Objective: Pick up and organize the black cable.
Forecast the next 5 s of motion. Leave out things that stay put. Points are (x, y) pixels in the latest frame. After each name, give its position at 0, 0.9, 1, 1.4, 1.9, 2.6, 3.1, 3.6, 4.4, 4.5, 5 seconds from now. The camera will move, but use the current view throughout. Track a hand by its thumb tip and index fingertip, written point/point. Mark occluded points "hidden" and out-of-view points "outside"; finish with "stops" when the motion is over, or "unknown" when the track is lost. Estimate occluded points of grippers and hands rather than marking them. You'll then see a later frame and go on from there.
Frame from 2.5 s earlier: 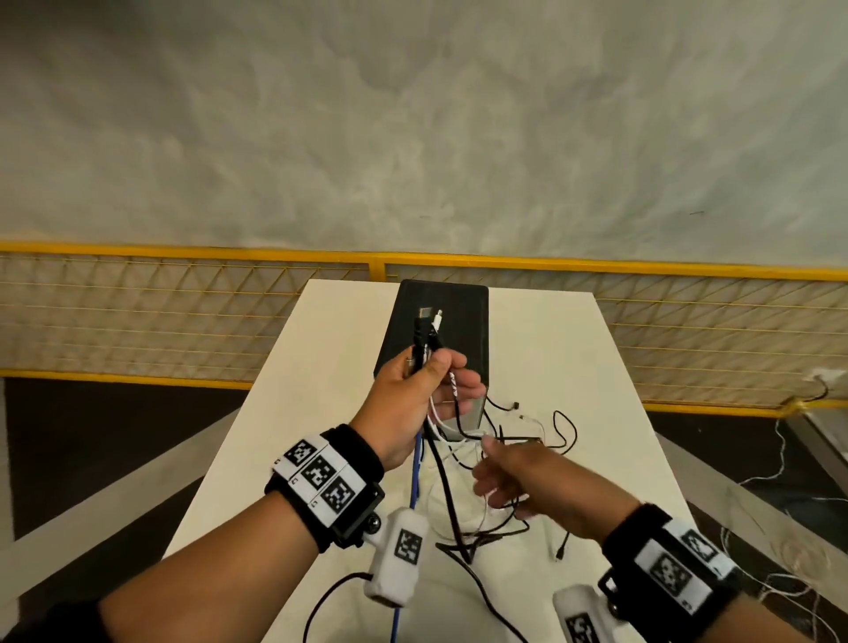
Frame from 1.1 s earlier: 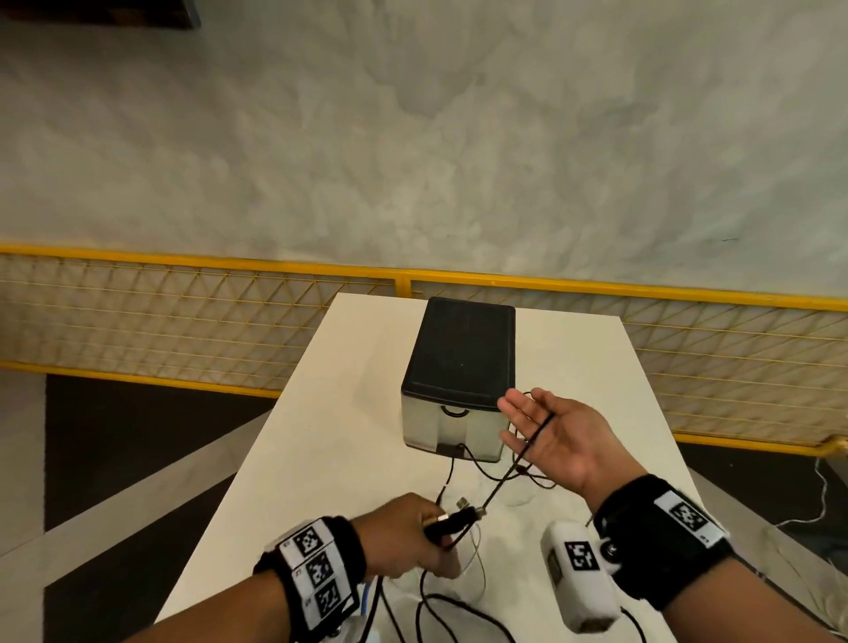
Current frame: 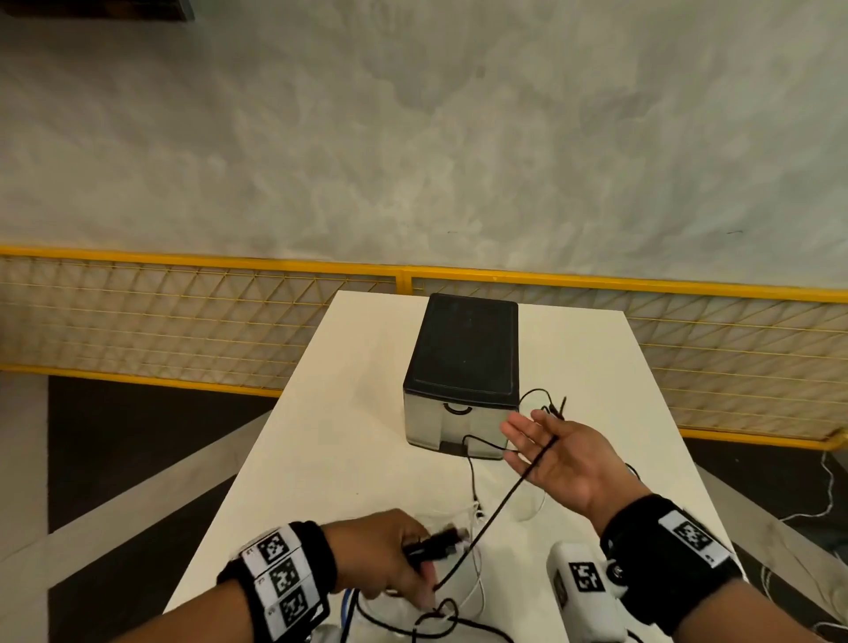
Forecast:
bunch of black, white and blue cables: (440, 554) (440, 524) (433, 530) (432, 539) (422, 551) (470, 535) (427, 515) (474, 518) (398, 517) (394, 513) (391, 504)
left hand: (434, 605)/(430, 588) (473, 547)/(458, 527) (453, 561)/(441, 538) (448, 574)/(440, 554) (428, 587)/(421, 572) (491, 560)/(478, 547) (461, 471)/(449, 471) (503, 534)/(495, 532) (407, 431)/(411, 469) (404, 428)/(408, 471) (401, 424)/(410, 461)
right hand: (545, 421)/(532, 414) (527, 427)/(508, 429) (516, 427)/(497, 435) (533, 398)/(496, 421) (558, 427)/(542, 437) (529, 426)/(513, 434) (533, 428)/(516, 429) (515, 437)/(504, 438) outside (543, 557)/(549, 566) (545, 451)/(540, 453)

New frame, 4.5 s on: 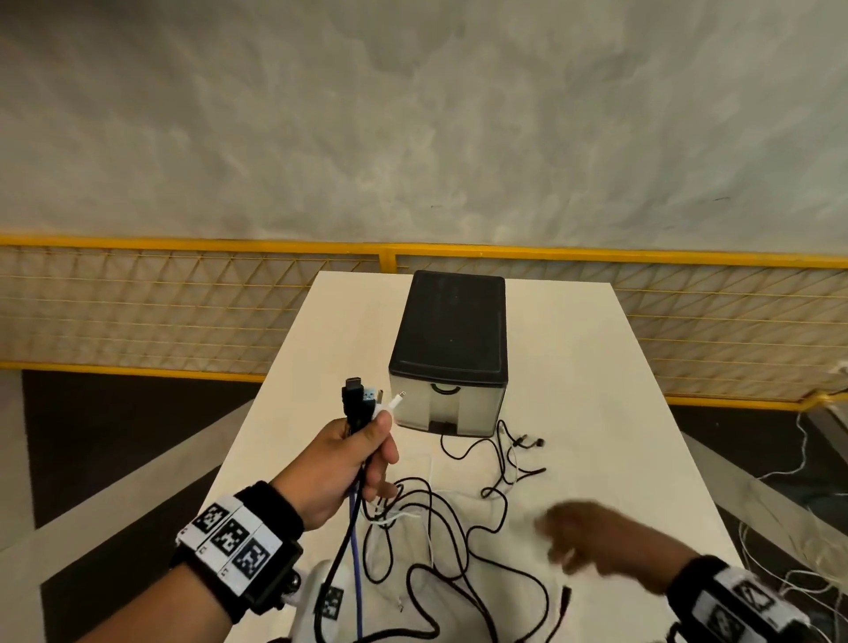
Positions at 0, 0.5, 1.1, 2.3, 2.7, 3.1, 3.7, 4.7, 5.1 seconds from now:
bunch of black, white and blue cables: (382, 501) (380, 489) (468, 447) (387, 478) (328, 483) (474, 490) (421, 519) (416, 528) (391, 513)
left hand: (389, 413)/(395, 457) (386, 409)/(397, 446) (489, 352)/(508, 359) (383, 388)/(369, 434) (321, 392)/(302, 416) (529, 459)/(509, 451) (426, 531)/(399, 528) (452, 479)/(442, 485) (405, 427)/(405, 452)
right hand: (535, 534)/(541, 542) (535, 427)/(530, 429) (494, 400)/(513, 394) (560, 383)/(559, 387) (589, 422)/(586, 418) (513, 424)/(486, 419) (595, 390)/(589, 387) (525, 552)/(533, 547) (508, 498)/(511, 500)

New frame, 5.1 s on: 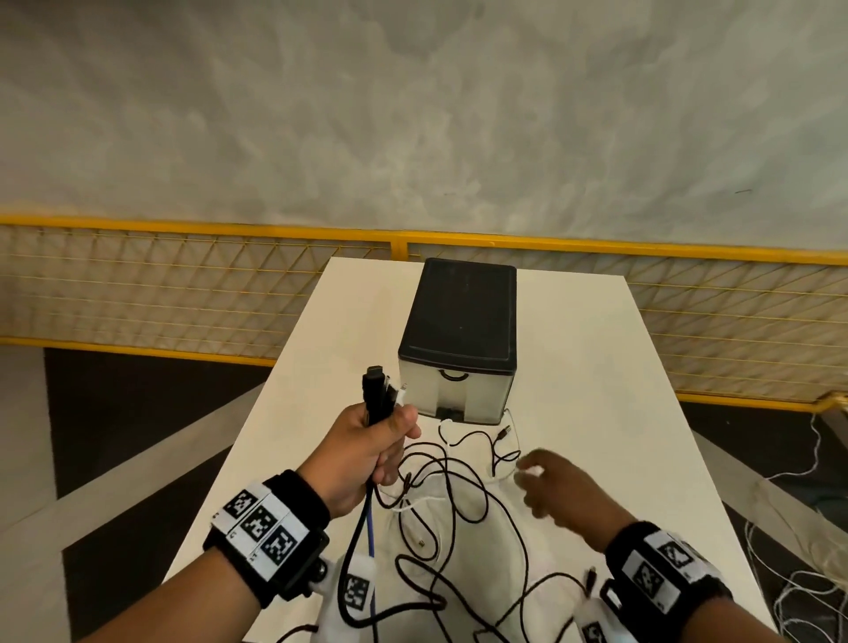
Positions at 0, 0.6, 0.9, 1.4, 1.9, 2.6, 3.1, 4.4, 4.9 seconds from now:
bunch of black, white and blue cables: (398, 491) (411, 462) (435, 461) (432, 452) (429, 477) (409, 506) (367, 503) (361, 482) (386, 473)
left hand: (414, 408)/(413, 433) (427, 373)/(446, 399) (456, 364)/(481, 396) (448, 355)/(457, 372) (443, 380)/(439, 420) (417, 461)/(392, 476) (376, 416)/(364, 445) (344, 387)/(336, 418) (390, 391)/(389, 424)
right hand: (512, 483)/(516, 485) (520, 410)/(515, 404) (493, 428)/(467, 432) (492, 476)/(465, 456) (571, 408)/(573, 398) (553, 439)/(544, 439) (517, 454)/(511, 449) (585, 402)/(582, 398) (585, 352)/(591, 382)

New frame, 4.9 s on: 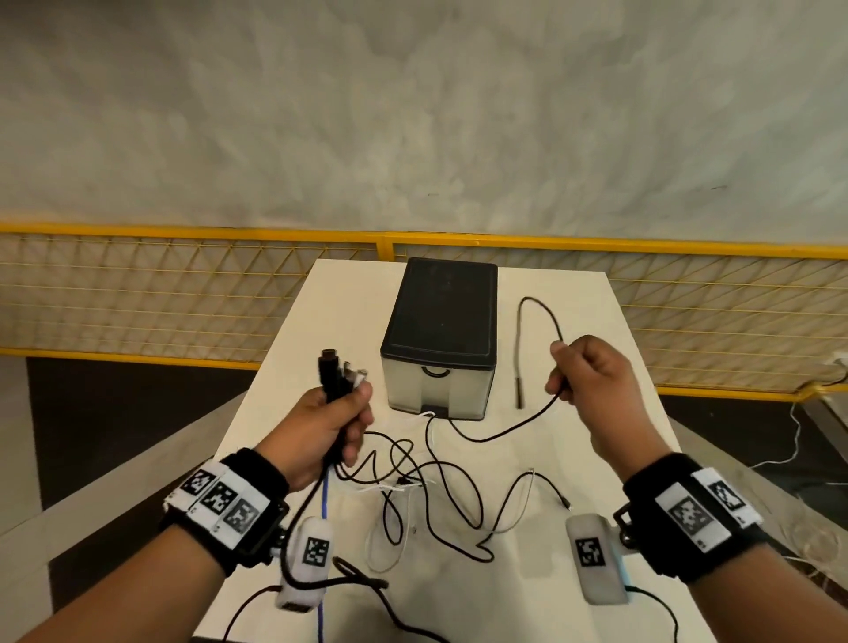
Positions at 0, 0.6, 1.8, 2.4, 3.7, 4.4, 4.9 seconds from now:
bunch of black, white and blue cables: (364, 467) (409, 459) (412, 467) (385, 480) (434, 476) (388, 503) (356, 496)
left hand: (368, 386)/(368, 419) (415, 362)/(447, 383) (420, 382)/(417, 418) (400, 413)/(389, 430) (464, 439)/(456, 423) (399, 502)/(392, 488) (349, 459)/(335, 467)
right hand: (556, 344)/(563, 373) (453, 457)/(474, 464) (524, 395)/(521, 387) (490, 396)/(485, 396) (457, 410)/(433, 406) (555, 393)/(539, 386) (598, 348)/(583, 360)

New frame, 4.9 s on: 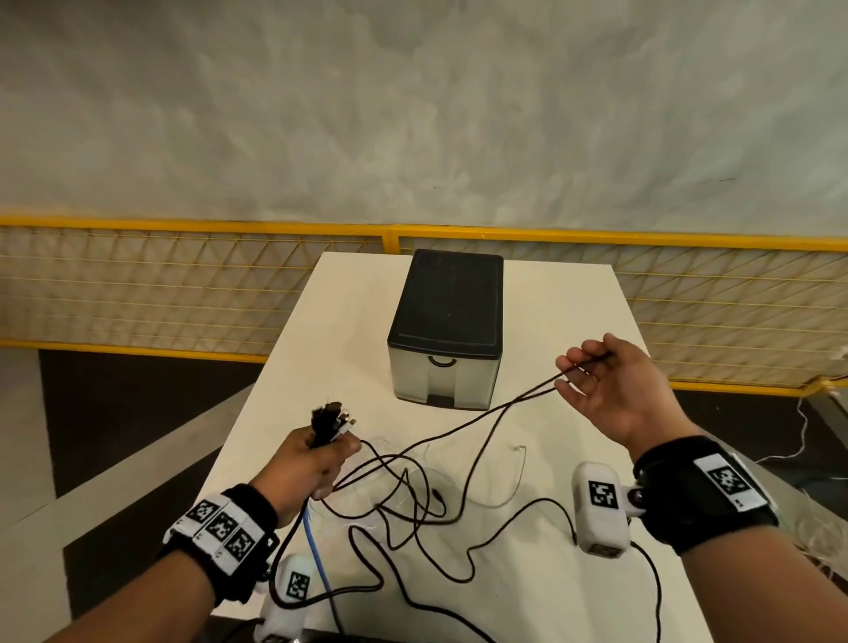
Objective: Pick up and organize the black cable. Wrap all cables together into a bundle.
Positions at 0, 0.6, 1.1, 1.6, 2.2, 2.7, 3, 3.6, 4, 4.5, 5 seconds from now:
bunch of black, white and blue cables: (364, 480) (392, 443) (420, 429) (419, 414) (350, 381) (380, 403) (390, 390) (424, 399) (430, 405) (416, 417) (415, 400)
left hand: (357, 445)/(343, 452) (403, 363)/(406, 395) (452, 350)/(464, 357) (405, 307)/(399, 358) (282, 198)/(295, 257) (373, 259)/(364, 312) (385, 269)/(392, 321) (451, 359)/(462, 364) (426, 316)/(441, 362) (374, 272)/(368, 326) (412, 305)/(424, 358)
right hand: (604, 337)/(588, 348) (516, 408)/(550, 395) (407, 436)/(400, 404) (441, 470)/(442, 464) (514, 613)/(494, 573) (561, 499)/(517, 380) (455, 414)/(464, 339) (423, 415)/(412, 423) (440, 483)/(438, 474) (506, 574)/(493, 529) (397, 442)/(404, 417)

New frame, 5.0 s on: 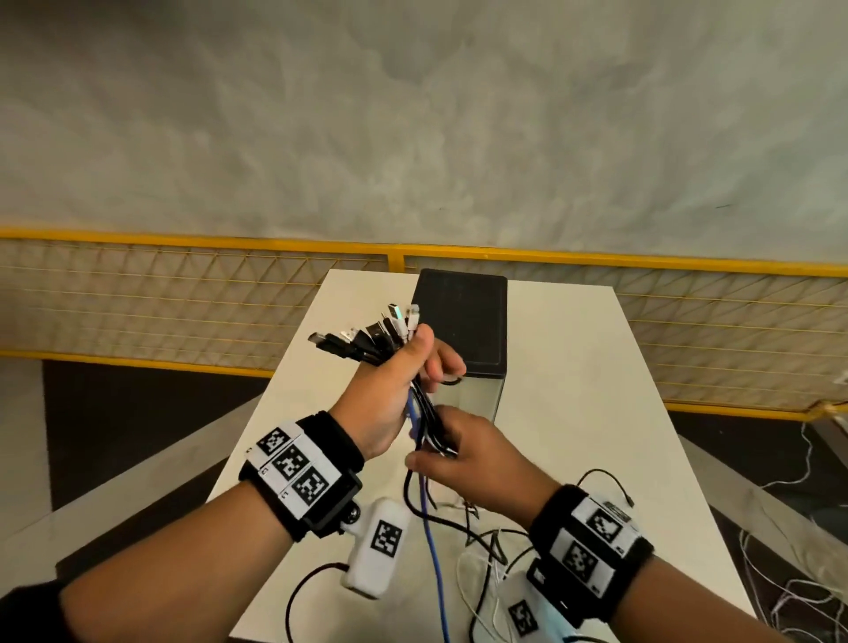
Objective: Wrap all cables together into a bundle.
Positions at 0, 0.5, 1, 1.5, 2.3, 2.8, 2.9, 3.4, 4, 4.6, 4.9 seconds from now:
bunch of black, white and blue cables: (424, 418) (418, 421) (432, 429) (430, 420) (425, 420) (424, 420) (428, 423) (443, 473) (443, 463) (430, 428) (425, 436)
left hand: (423, 325)/(434, 376) (429, 336)/(422, 389) (444, 336)/(413, 381) (432, 323)/(423, 364) (429, 329)/(414, 373) (444, 333)/(423, 378) (455, 348)/(436, 377) (481, 424)/(481, 424) (462, 402)/(469, 416) (425, 334)/(420, 377) (404, 327)/(411, 377)
right hand: (405, 459)/(413, 434) (426, 458)/(411, 456) (420, 465)/(440, 475) (423, 460)/(453, 433) (426, 454)/(446, 439) (438, 435)/(449, 439) (444, 420)/(457, 407) (415, 369)/(408, 360) (424, 396)/(412, 374) (431, 444)/(456, 465) (459, 413)/(459, 440)

